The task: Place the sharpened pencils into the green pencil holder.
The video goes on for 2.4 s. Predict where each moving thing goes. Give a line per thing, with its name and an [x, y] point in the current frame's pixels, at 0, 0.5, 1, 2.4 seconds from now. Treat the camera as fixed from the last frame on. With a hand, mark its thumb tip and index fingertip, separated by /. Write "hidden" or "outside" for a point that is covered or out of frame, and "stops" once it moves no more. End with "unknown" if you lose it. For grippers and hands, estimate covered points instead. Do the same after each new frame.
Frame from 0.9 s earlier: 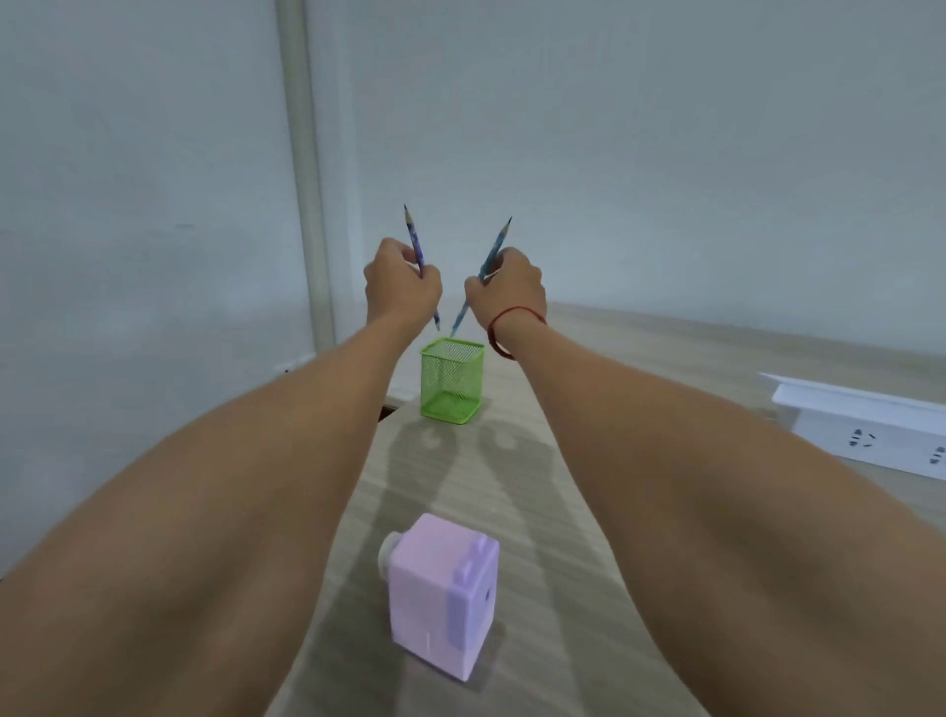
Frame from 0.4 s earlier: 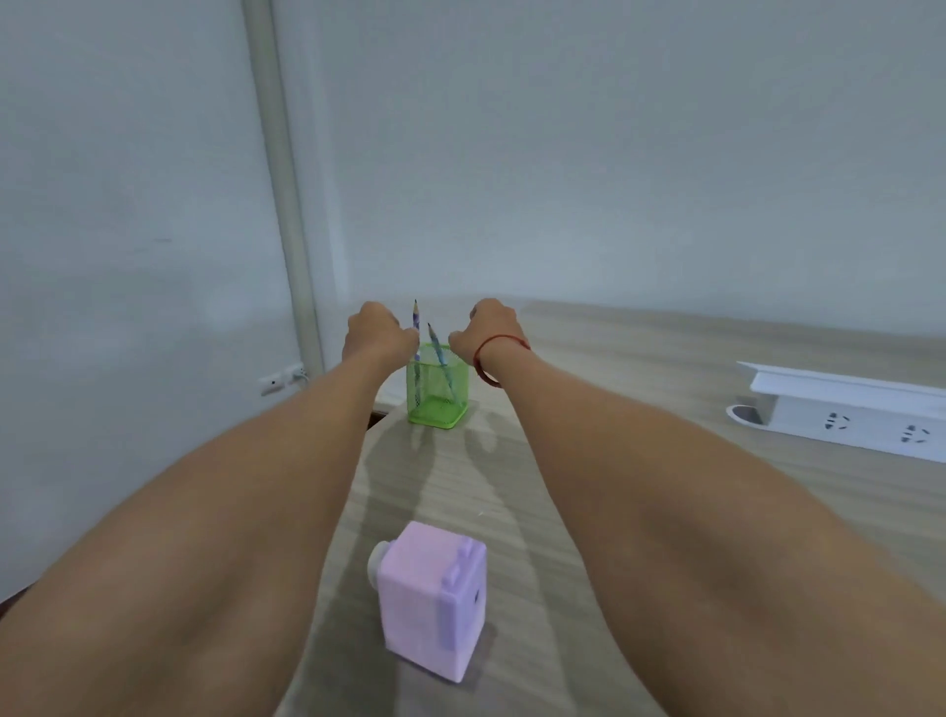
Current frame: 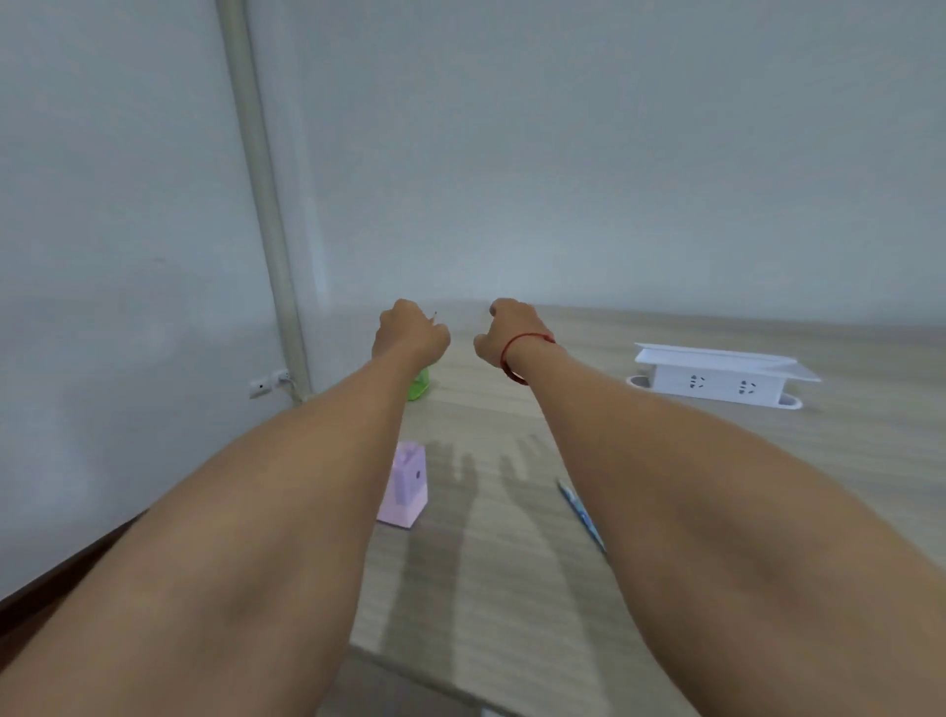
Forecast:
blue patterned pencil: [585, 519] [585, 519] hidden [385, 323]
pink patterned pencil: hidden [670, 538] [670, 538] [416, 329]
left hand: [440, 325]/[420, 337] [596, 483]/[561, 484] [568, 506]/[548, 489] [381, 324]/[380, 326]
right hand: [479, 334]/[495, 313] [657, 473]/[664, 460] [671, 518]/[676, 500] [411, 322]/[420, 320]

